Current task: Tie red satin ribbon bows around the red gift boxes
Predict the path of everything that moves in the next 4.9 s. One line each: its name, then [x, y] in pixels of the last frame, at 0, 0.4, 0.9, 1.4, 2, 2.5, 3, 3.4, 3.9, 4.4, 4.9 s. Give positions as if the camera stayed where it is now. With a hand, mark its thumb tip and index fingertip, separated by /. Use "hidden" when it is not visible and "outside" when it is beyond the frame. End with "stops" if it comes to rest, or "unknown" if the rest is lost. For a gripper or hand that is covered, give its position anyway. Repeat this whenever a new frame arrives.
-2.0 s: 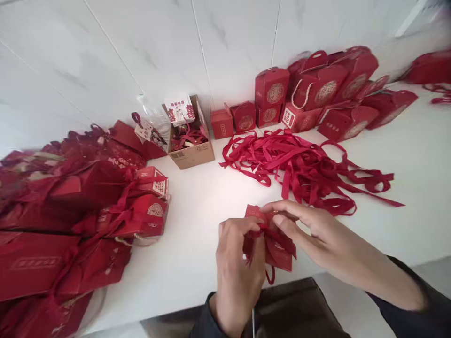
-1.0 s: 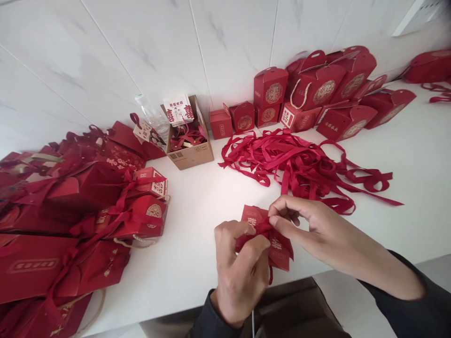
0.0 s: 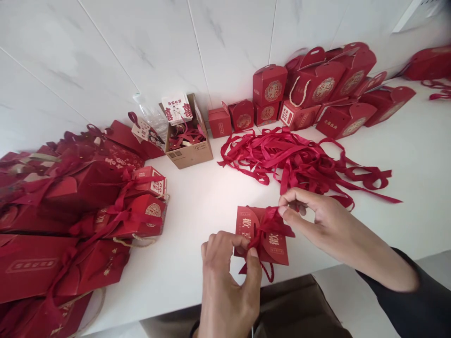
left hand: [243, 251]/[249, 257] [245, 243]/[249, 249] [239, 246]/[250, 261] [232, 253]/[240, 268] [238, 252]/[246, 261] [240, 251]/[249, 259] [243, 251]/[249, 249] [242, 248]/[250, 253] [236, 244]/[240, 248] [237, 251]/[243, 245] [237, 254]/[246, 252]
right hand: [280, 207]/[284, 215] [264, 208]/[260, 206] [269, 202]/[268, 210] [271, 200]/[272, 208] [270, 213]/[266, 219] [267, 211]/[258, 211] [266, 205]/[263, 207] [261, 193]/[259, 192] [262, 232]/[264, 223] [273, 233]/[263, 221] [258, 217]/[257, 223]

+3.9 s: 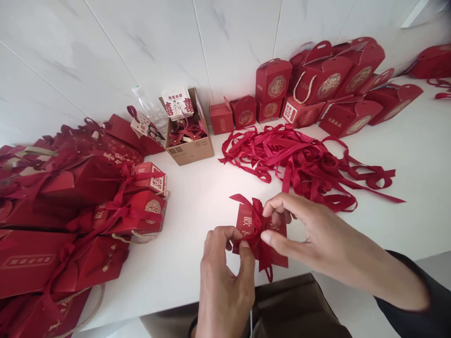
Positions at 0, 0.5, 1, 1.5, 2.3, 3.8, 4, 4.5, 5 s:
small red gift box with gold characters: [262, 235] [264, 237] [264, 237] [265, 245] [267, 246] [262, 252] [262, 252] [262, 248] [261, 246]
red satin ribbon: [257, 230] [260, 235] [259, 230] [265, 238] [265, 240] [263, 247] [263, 246] [260, 243] [259, 243]
left hand: [237, 242]/[242, 246] [239, 249]/[245, 243] [238, 252]/[248, 250] [240, 260]/[250, 258] [240, 261]/[244, 262] [254, 220]/[254, 224] [252, 218]/[253, 214] [257, 213]/[256, 216] [254, 266]/[250, 256]
right hand: [265, 230]/[267, 221] [276, 232]/[266, 219] [261, 215]/[259, 221] [260, 211]/[270, 223] [266, 208]/[266, 217] [305, 277]/[304, 283] [314, 284]/[310, 287] [273, 225]/[266, 212] [266, 230]/[272, 238]

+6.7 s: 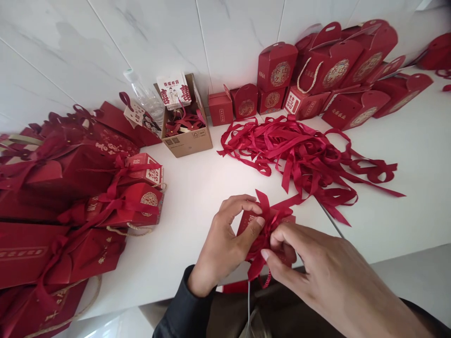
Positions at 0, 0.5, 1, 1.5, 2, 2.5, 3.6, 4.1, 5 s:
small red gift box with gold characters: [264, 238] [266, 240] [269, 241] [267, 239] [266, 239] [265, 240] [267, 242] [269, 244] [274, 244]
red satin ribbon: [266, 230] [266, 236] [267, 236] [268, 236] [268, 238] [267, 236] [267, 234] [267, 234] [270, 241]
left hand: [261, 218]/[264, 214] [251, 214]/[255, 214] [250, 224]/[269, 214] [253, 220]/[256, 220] [252, 213]/[252, 229] [265, 213]/[261, 232] [260, 222]/[259, 216] [253, 223]/[259, 224] [255, 224]/[264, 228]
right hand: [279, 245]/[285, 258] [297, 252]/[303, 260] [289, 236]/[289, 233] [283, 228]/[282, 241] [283, 229]/[284, 241] [280, 233]/[278, 245] [268, 218]/[268, 229] [263, 221]/[268, 240] [274, 233]/[280, 248]

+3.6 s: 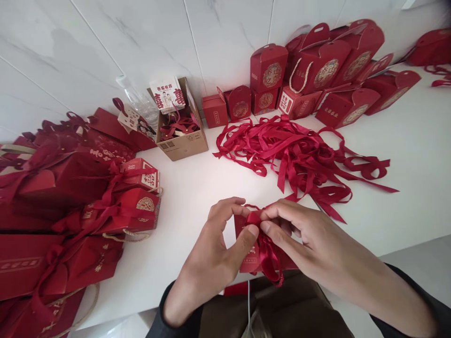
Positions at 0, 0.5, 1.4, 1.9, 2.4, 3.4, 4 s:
red satin ribbon: [262, 236] [262, 236] [265, 242] [267, 244] [269, 248] [264, 239] [263, 234]
left hand: [254, 224]/[254, 218] [248, 225]/[254, 226] [250, 226]/[259, 230] [256, 225]/[261, 234] [253, 223]/[260, 239] [235, 213]/[237, 208] [255, 253]/[251, 237]
right hand: [262, 220]/[263, 231] [258, 223]/[263, 242] [269, 234]/[276, 249] [270, 233]/[281, 251] [271, 234]/[285, 256] [269, 221]/[272, 231] [265, 218]/[269, 220]

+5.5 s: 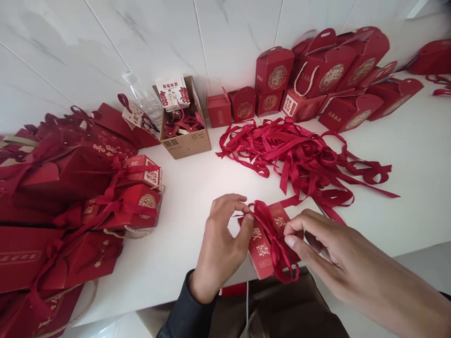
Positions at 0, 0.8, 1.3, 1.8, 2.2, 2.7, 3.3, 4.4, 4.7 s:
small red gift box with gold characters: [268, 241] [271, 241] [272, 240] [274, 241] [275, 238] [277, 241] [278, 239] [271, 244] [265, 238]
red satin ribbon: [271, 234] [273, 238] [276, 238] [278, 239] [280, 242] [276, 237] [284, 241] [271, 236] [266, 232]
left hand: [247, 214]/[251, 215] [247, 212]/[251, 215] [263, 224]/[272, 227] [264, 223]/[270, 226] [269, 240]/[275, 235] [256, 224]/[263, 228] [266, 236]/[275, 230] [241, 229]/[245, 233] [233, 221]/[238, 227]
right hand: [286, 235]/[291, 245] [293, 233]/[297, 246] [285, 232]/[283, 241] [292, 231]/[291, 242] [289, 234]/[285, 244] [293, 242]/[298, 240] [301, 242]/[302, 241] [300, 236]/[298, 241] [294, 229]/[289, 236]

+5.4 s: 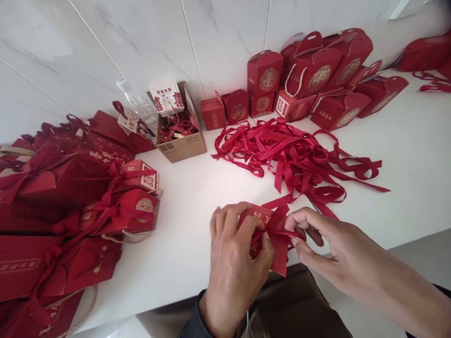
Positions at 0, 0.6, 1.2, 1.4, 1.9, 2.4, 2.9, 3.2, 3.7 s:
red satin ribbon: [272, 232] [265, 237] [262, 235] [262, 235] [261, 237] [260, 232] [267, 223] [267, 223] [264, 232]
left hand: [256, 233]/[263, 234] [231, 251]/[225, 230] [219, 260]/[214, 237] [211, 263]/[216, 245] [240, 239]/[246, 246] [233, 232]/[234, 243] [263, 232]/[272, 229] [259, 231]/[269, 232] [237, 244]/[242, 237]
right hand: [296, 237]/[291, 233] [283, 207]/[283, 211] [277, 193]/[281, 200] [284, 186]/[284, 188] [280, 226]/[281, 231] [276, 221]/[286, 237] [274, 220]/[276, 226] [273, 223]/[282, 233] [280, 224]/[273, 215]

